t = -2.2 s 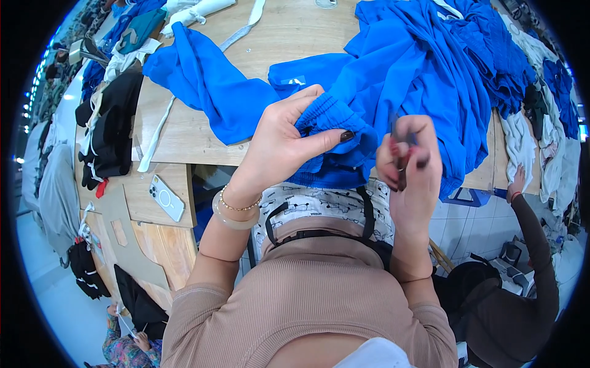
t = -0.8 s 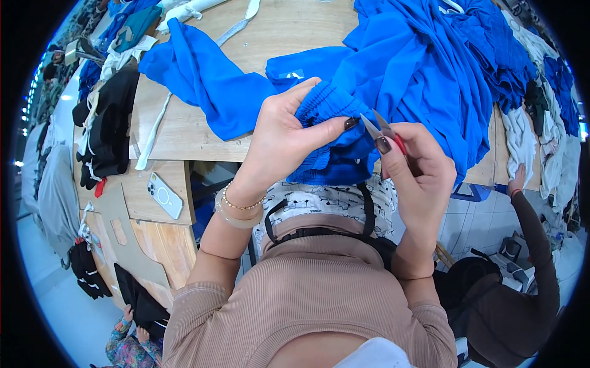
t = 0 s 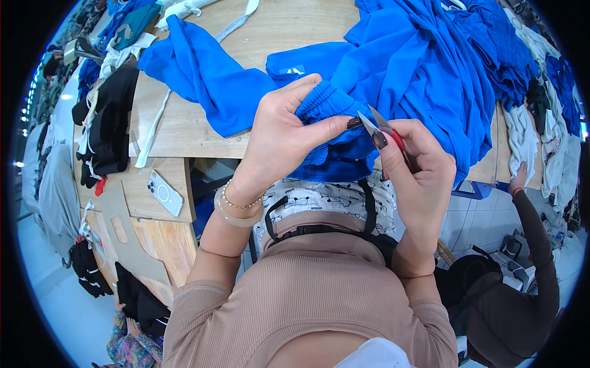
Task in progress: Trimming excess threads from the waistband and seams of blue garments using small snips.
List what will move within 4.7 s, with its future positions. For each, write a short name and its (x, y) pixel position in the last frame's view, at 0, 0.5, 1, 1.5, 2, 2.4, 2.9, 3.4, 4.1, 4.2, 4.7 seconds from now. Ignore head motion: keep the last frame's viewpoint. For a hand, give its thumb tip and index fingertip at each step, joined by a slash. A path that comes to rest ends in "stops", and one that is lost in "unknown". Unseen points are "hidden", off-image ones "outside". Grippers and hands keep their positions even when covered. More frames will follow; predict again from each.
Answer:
left hand: (350, 121)/(343, 107) (348, 122)/(342, 107) (350, 117)/(348, 99) (348, 118)/(331, 83) (346, 121)/(337, 103) (348, 121)/(334, 86) (347, 124)/(334, 82) (349, 123)/(337, 89) (349, 121)/(340, 95) stops

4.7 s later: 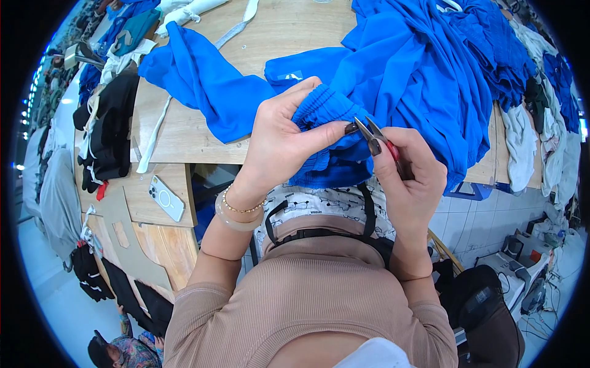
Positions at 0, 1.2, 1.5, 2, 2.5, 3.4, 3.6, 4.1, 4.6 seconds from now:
blue pants with elastic waistband: (336, 105) (339, 103) (340, 101) (340, 107) (337, 80) (337, 90) (335, 91) stops
red-handled thread snips: (382, 140) (374, 140) (373, 141) (369, 135) (398, 125) (409, 136) (415, 121) (369, 137) (413, 121)
left hand: (347, 126)/(340, 100) (349, 126)/(342, 101) (352, 125)/(347, 107) (347, 131)/(346, 115) (339, 100)/(333, 86) (343, 108)/(337, 96) (343, 110)/(335, 97) (346, 112)/(343, 95) (343, 114)/(338, 99)
right hand: (376, 147)/(377, 138) (382, 143)/(384, 132) (384, 135)/(392, 131) (374, 134)/(387, 130) (372, 116)/(380, 106) (370, 122)/(364, 118) (378, 109)/(369, 108) (352, 125)/(355, 96) (373, 105)/(368, 106)

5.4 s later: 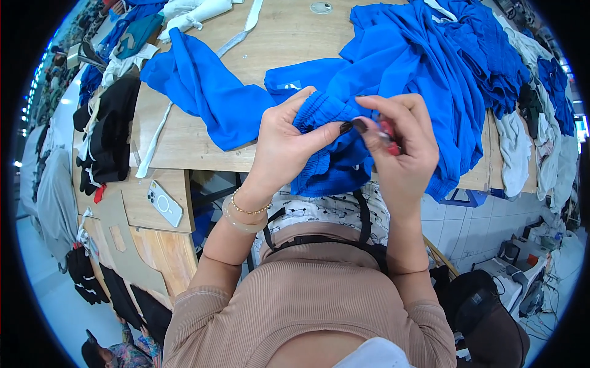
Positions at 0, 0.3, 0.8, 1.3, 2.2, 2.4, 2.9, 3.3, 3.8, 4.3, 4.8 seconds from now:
red-handled thread snips: (388, 138) (420, 122) (413, 139) (420, 126) (381, 148) (380, 147) (379, 144) (378, 142) (379, 142) (377, 140) (374, 147)
left hand: (340, 125)/(339, 105) (343, 130)/(340, 113) (347, 132)/(347, 113) (342, 140)/(347, 119) stops
right hand: (363, 126)/(366, 106) (385, 104)/(388, 107) (373, 127)/(380, 113) (388, 116)/(391, 116) (375, 158)/(376, 124) (375, 157)/(374, 124) (375, 153)/(373, 123) (372, 150)/(372, 123) (375, 150)/(372, 121) (370, 148)/(375, 120) (364, 143)/(372, 123)

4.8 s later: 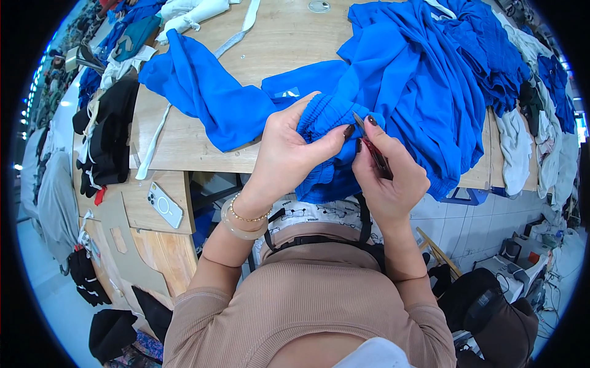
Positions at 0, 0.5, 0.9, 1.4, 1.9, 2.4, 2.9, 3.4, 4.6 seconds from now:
red-handled thread snips: (372, 147) (384, 149) (377, 151) (387, 151) (374, 134) (384, 140) (403, 134) (384, 148) (377, 146)
right hand: (363, 143)/(370, 122) (374, 150)/(386, 127) (369, 154)/(373, 128) (377, 148)/(392, 125) (371, 121)/(372, 116) (373, 124)/(377, 115) (393, 144)/(399, 113) (375, 154)/(376, 117) (367, 145)/(377, 126)

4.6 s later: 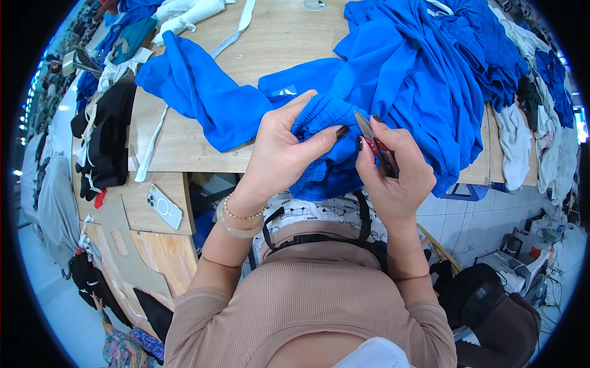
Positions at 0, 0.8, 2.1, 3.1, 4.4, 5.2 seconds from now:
blue pants with elastic waistband: (336, 110) (340, 114) (338, 111) (335, 123) (329, 113) (328, 111)
red-handled thread snips: (374, 143) (402, 133) (342, 187) (397, 97) (408, 146) (375, 142)
left hand: (339, 132)/(341, 117) (344, 136)/(346, 122) (328, 128)/(335, 117) (315, 159)/(318, 141) (336, 132)/(336, 118) (330, 133)/(334, 123)
right hand: (364, 142)/(374, 123) (368, 131)/(378, 109) (326, 176)/(327, 167) (365, 109)/(366, 85) (367, 134)/(378, 111) (371, 150)/(371, 139)

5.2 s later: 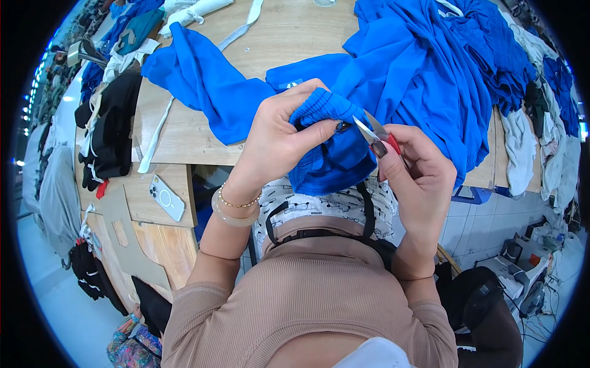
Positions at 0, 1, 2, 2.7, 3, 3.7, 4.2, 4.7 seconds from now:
blue pants with elastic waistband: (337, 106) (338, 106) (345, 113) (345, 111) (353, 111) stops
left hand: (338, 128)/(342, 118) (341, 128)/(343, 117) (336, 111)/(329, 117) (334, 109)/(329, 117) (337, 109)/(331, 117) stops
right hand: (379, 147)/(380, 136) (376, 148)/(377, 134) (371, 151)/(373, 140) (369, 150)/(369, 139) (368, 152)/(372, 140) (373, 150)/(373, 140) (370, 149)/(373, 138) (367, 151)/(371, 137)

